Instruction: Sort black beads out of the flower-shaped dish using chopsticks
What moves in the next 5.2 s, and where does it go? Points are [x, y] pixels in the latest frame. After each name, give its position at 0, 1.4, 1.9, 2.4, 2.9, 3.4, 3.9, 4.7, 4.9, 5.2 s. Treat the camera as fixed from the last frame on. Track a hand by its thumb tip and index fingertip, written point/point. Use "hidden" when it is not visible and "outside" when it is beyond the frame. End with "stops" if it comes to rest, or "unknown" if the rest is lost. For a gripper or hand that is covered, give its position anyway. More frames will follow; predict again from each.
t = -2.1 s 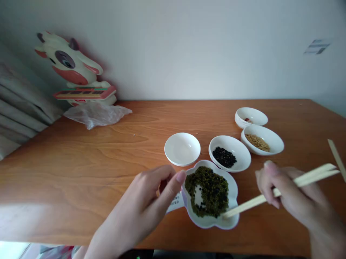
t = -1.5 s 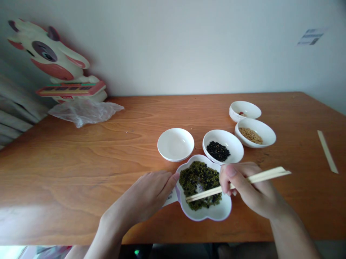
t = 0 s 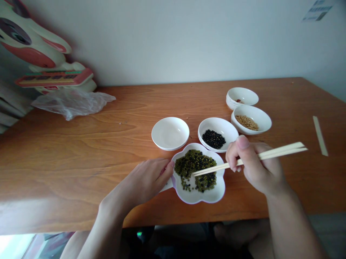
pair of wooden chopsticks: [250, 160] [241, 162] [258, 160] [248, 157] [234, 156] [232, 170] [259, 167] [254, 171] [255, 172] [251, 172]
right hand: [239, 141]/[234, 172] [227, 145]/[229, 174] [252, 137]/[243, 172] [243, 136]/[237, 168] [224, 136]/[221, 168] [210, 158]/[213, 180] [246, 146]/[229, 168] [251, 151]/[226, 171] [250, 152]/[227, 172] [240, 154]/[225, 172]

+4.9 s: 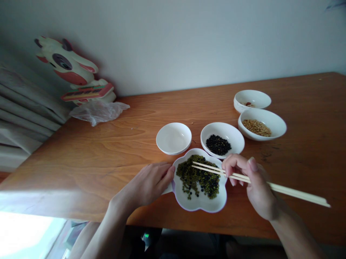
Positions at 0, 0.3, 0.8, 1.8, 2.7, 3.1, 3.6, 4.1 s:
pair of wooden chopsticks: [259, 183] [255, 183] [255, 183] [255, 186] [256, 188] [265, 191] [304, 172] [339, 159]
left hand: [175, 169]/[175, 178] [175, 173]/[176, 177] [174, 171]/[176, 176] [174, 172]/[175, 179] [174, 172]/[174, 179] [175, 171]/[175, 178] [171, 176]/[177, 174] [162, 160]/[157, 176]
right hand: [253, 160]/[230, 180] [242, 162]/[227, 180] [248, 161]/[226, 181] [239, 164]/[229, 184] [243, 167]/[230, 186] [258, 168]/[233, 187] outside/[281, 166] outside/[291, 150]

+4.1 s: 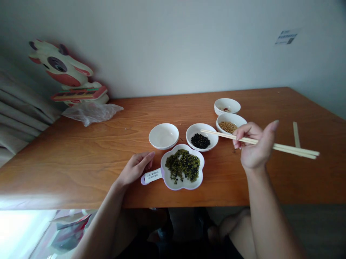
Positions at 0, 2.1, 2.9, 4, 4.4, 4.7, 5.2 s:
pair of wooden chopsticks: [259, 143] hidden hidden [224, 149] [229, 152] [226, 155] [222, 155]
left hand: [154, 154]/[149, 169] [158, 169]/[152, 177] [157, 169]/[152, 177] [151, 170]/[147, 179] stops

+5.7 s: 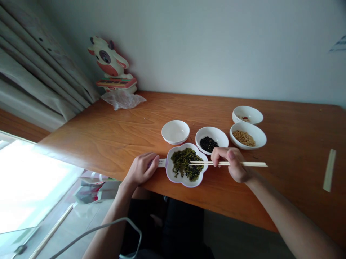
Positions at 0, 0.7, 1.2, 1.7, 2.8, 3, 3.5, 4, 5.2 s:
pair of wooden chopsticks: [228, 163] [231, 162] [236, 156] [254, 151] [231, 147] [240, 154] [234, 153] [227, 153] [224, 161]
right hand: [231, 153]/[218, 169] [235, 149]/[218, 168] [252, 137]/[230, 159] [279, 142]/[244, 152] [252, 131]/[226, 149] [258, 139]/[227, 157] [239, 131]/[229, 160] [231, 135]/[220, 159] [227, 142]/[217, 168]

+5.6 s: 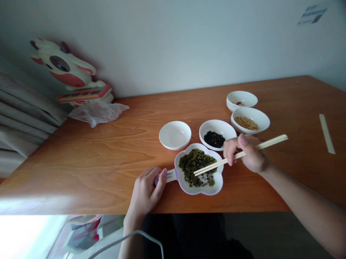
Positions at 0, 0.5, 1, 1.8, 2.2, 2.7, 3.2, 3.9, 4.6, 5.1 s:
pair of wooden chopsticks: [241, 155] [244, 152] [242, 152] [239, 149] [234, 156] [227, 163] [229, 163] stops
right hand: [238, 139]/[230, 166] [246, 133]/[232, 162] [241, 133]/[235, 163] [248, 129]/[228, 156] [235, 143]/[220, 162] [229, 156]/[217, 168] [231, 156]/[218, 168] [234, 156]/[216, 168] [236, 154]/[220, 168] [233, 156]/[221, 168]

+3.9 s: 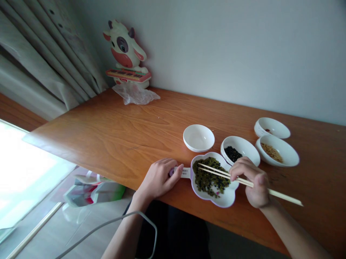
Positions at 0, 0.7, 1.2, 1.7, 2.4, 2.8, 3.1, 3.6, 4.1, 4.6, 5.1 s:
pair of wooden chopsticks: [249, 184] [253, 185] [252, 185] [251, 184] [255, 183] [261, 172] [261, 169] [258, 177] [254, 178] [251, 180] [256, 179]
right hand: [260, 178]/[233, 184] [264, 178]/[237, 185] [260, 178]/[238, 185] [255, 173]/[236, 184] [261, 168]/[239, 184] [274, 158]/[249, 171] [263, 155]/[252, 170] [273, 162]/[242, 179] [268, 165]/[239, 179] [258, 167]/[237, 182] [265, 164]/[240, 181]

